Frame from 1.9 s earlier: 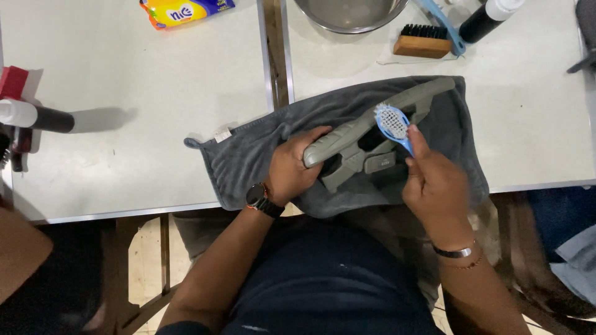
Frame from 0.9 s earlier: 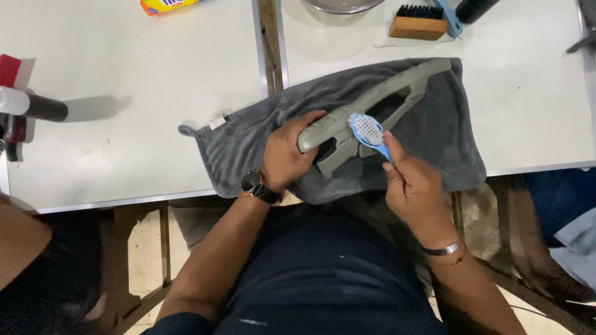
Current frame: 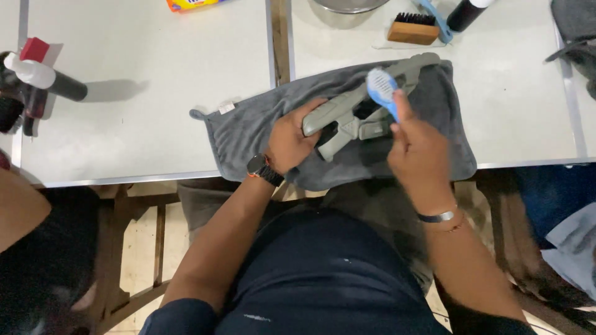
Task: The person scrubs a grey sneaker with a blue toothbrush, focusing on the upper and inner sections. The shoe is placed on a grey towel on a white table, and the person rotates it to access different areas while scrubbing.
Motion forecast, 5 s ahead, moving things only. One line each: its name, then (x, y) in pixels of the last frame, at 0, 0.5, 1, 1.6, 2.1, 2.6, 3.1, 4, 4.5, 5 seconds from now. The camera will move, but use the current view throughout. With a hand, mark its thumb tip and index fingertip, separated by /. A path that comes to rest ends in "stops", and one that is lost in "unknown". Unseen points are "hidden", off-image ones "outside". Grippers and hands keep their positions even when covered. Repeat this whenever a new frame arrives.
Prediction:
grey sandal: (366, 107) (372, 96) (369, 102) (367, 102) (369, 101) (371, 99) (365, 104) stops
blue brush with white bristles: (396, 114) (375, 128) (365, 141) (354, 143) (367, 135) (370, 134) (401, 114) (444, 94) (449, 91) (421, 101)
right hand: (398, 126)/(398, 93) (377, 141)/(371, 123) (366, 155)/(357, 122) (364, 157)/(347, 125) (378, 149)/(364, 113) (373, 147)/(361, 127) (406, 134)/(403, 96) (445, 115)/(449, 71) (448, 110)/(454, 65) (424, 119)/(423, 81)

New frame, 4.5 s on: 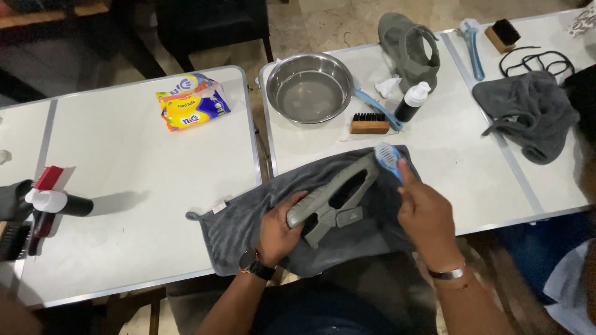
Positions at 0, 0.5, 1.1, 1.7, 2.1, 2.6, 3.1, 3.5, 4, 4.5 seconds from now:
blue brush with white bristles: (402, 180) (382, 189) (392, 185) (407, 189) (407, 176) (404, 174) (416, 169) (414, 169) (411, 171) (405, 175)
right hand: (406, 194)/(400, 160) (388, 203)/(380, 174) (398, 204)/(390, 168) (403, 196)/(413, 161) (413, 182)/(403, 159) (410, 190)/(400, 163) (422, 177)/(414, 160) (421, 177)/(414, 161) (414, 174)/(408, 160) (408, 184)/(403, 164)

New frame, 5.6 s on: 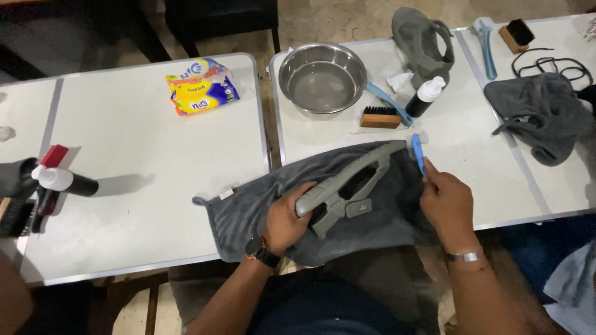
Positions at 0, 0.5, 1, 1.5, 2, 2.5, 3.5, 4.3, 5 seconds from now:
blue brush with white bristles: (424, 172) (411, 173) (364, 210) (360, 217) (378, 203) (372, 213) (380, 211) (391, 224) (409, 183)
right hand: (428, 183)/(424, 160) (417, 185)/(409, 160) (368, 222)/(351, 192) (368, 226)/(342, 205) (387, 212)/(368, 195) (383, 224)/(367, 202) (388, 222)/(373, 195) (397, 234)/(383, 208) (408, 192)/(413, 170)

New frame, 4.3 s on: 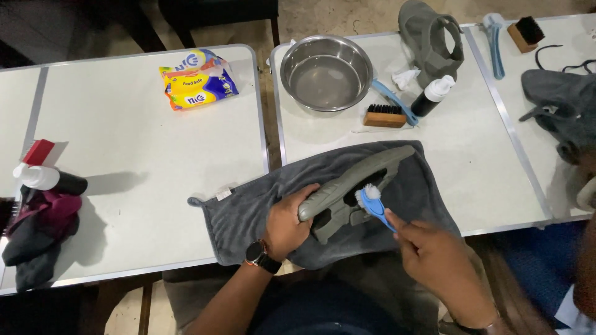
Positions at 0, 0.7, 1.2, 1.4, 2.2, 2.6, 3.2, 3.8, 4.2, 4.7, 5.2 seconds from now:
grey sandal: (351, 191) (350, 188) (346, 185) (350, 182) (362, 182) (362, 196) (305, 215) (293, 202) stops
blue brush with white bristles: (394, 229) (414, 187) (414, 200) (410, 199) (418, 196) (394, 182) (312, 167) (414, 206) (417, 218) (373, 220) (383, 218)
left hand: (309, 213)/(317, 186) (311, 208)/(315, 184) (311, 205)/(304, 181) (312, 193)/(301, 169) (324, 213)/(313, 183) (347, 254)/(335, 205) (326, 243)/(319, 213) (316, 232)/(303, 193) (317, 235)/(306, 193) (315, 235)/(314, 185) (318, 225)/(312, 182)
right hand: (400, 240)/(386, 212) (412, 197)/(419, 174) (416, 189)/(411, 178) (413, 188)/(410, 180) (406, 192)/(422, 166) (378, 185)/(385, 159) (298, 168)/(285, 153) (413, 210)/(393, 193) (412, 224)/(386, 207) (361, 222)/(354, 225) (372, 222)/(362, 219)

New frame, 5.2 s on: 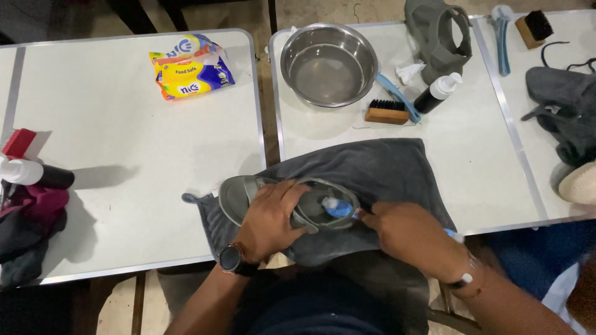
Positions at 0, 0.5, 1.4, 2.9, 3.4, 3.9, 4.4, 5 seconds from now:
blue brush with white bristles: (382, 221) (392, 218) (369, 229) (364, 231) (358, 230) (364, 222) (377, 216) (372, 219)
right hand: (370, 224)/(360, 220) (384, 225)/(361, 203) (372, 240)/(343, 226) (365, 238)/(346, 227) (360, 237)/(349, 238) (360, 232)/(346, 205) (379, 231)/(368, 222) (363, 231)/(356, 221)

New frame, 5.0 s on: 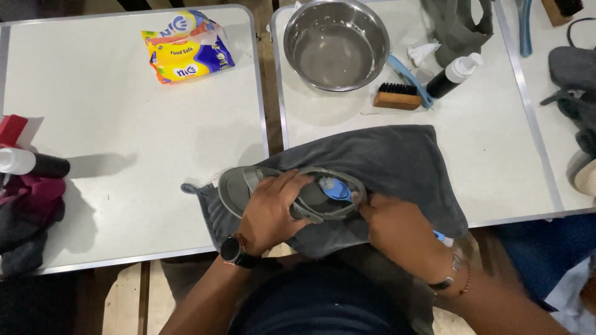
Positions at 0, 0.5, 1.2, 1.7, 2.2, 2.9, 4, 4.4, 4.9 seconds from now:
blue brush with white bristles: (379, 211) (376, 215) (392, 221) (371, 217) (378, 218) (385, 212) (354, 213) (399, 218) (376, 216)
right hand: (370, 223)/(362, 213) (368, 221)/(353, 207) (401, 233)/(368, 209) (363, 226)/(347, 212) (401, 234)/(383, 217) (408, 226)/(390, 212) (379, 224)/(359, 212) (421, 235)/(405, 219) (397, 231)/(382, 214)

